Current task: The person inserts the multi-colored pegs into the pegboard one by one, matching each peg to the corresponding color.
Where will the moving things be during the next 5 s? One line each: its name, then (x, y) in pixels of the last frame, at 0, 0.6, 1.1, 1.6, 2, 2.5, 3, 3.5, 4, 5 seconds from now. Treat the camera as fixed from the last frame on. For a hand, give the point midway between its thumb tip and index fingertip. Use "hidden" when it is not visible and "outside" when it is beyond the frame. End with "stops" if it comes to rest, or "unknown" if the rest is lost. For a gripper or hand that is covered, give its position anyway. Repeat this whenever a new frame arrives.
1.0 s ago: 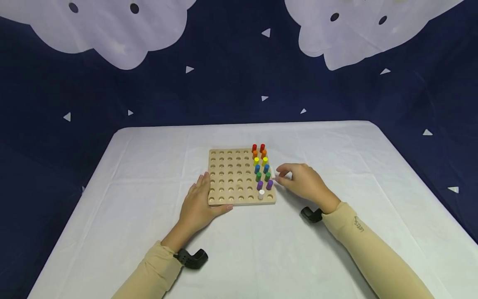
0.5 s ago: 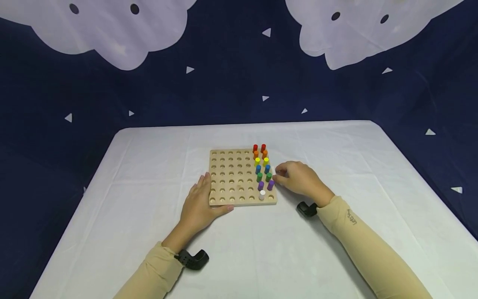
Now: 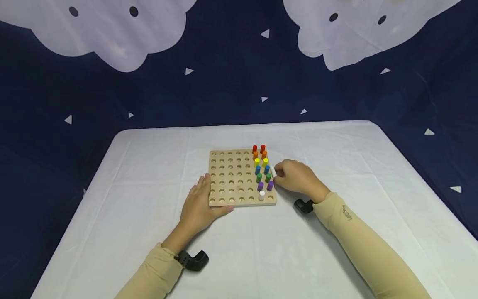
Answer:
white wooden peg: hidden hidden hidden (275, 171) (277, 172) (279, 174) (282, 178) (272, 192) stops
right hand: (276, 178) (277, 179) (275, 178) (277, 175) (280, 174) (279, 176) (280, 182) (271, 196) stops

